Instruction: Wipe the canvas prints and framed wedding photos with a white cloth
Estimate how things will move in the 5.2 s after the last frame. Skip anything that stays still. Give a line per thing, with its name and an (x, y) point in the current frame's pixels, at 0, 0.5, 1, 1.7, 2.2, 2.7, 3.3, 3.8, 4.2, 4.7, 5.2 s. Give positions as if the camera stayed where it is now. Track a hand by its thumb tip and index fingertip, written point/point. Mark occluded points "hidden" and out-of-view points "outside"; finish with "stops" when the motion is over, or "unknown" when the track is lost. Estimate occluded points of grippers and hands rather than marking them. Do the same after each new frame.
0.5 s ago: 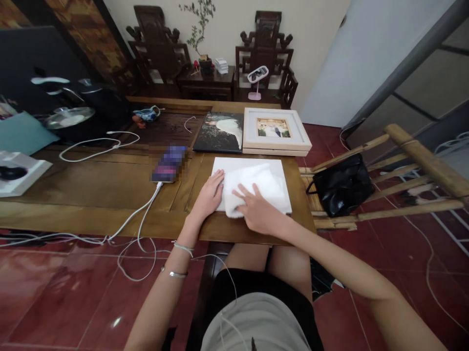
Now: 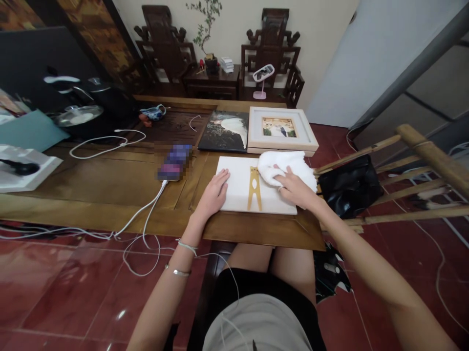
white cloth: (286, 169) (291, 191) (290, 193) (266, 196) (321, 191) (306, 211) (328, 181) (327, 169) (321, 154) (294, 187) (291, 194)
white wedding couple portrait print: (255, 184) (255, 184) (252, 184) (243, 184) (287, 154) (251, 198) (226, 195) (221, 194) (222, 195) (217, 191) (221, 144)
dark canvas print of a bride: (225, 132) (225, 132) (225, 132) (225, 132) (225, 132) (225, 132) (225, 132) (225, 132) (225, 132) (225, 132) (222, 143)
left hand: (227, 184)/(232, 174) (227, 184)/(232, 174) (224, 185)/(221, 171) (204, 175)/(203, 158) (224, 199)/(215, 182) (230, 215)/(235, 204) (202, 220)/(205, 209) (201, 219)/(202, 207) (201, 217)/(207, 207) (201, 214)/(203, 204) (220, 172)/(213, 156)
right hand: (282, 188)/(267, 183) (305, 214)/(290, 216) (295, 219)/(279, 221) (257, 225)/(260, 228) (299, 176)/(298, 172) (300, 173)/(280, 184) (331, 161)/(345, 172) (350, 130)/(349, 150) (318, 164)/(316, 163) (271, 226)/(268, 218) (252, 174)/(226, 161)

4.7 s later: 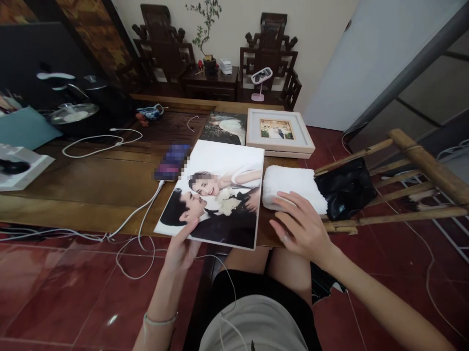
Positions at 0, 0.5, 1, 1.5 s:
white wedding couple portrait print: (215, 192) (220, 146) (215, 121) (217, 114)
dark canvas print of a bride: (224, 130) (220, 143) (219, 148) (216, 151)
left hand: (199, 214)/(202, 204) (218, 172)/(212, 157) (217, 146)/(215, 145) (209, 160)/(208, 162)
right hand: (269, 226)/(266, 218) (251, 175)/(225, 162) (248, 136)/(226, 124) (249, 131)/(228, 118)

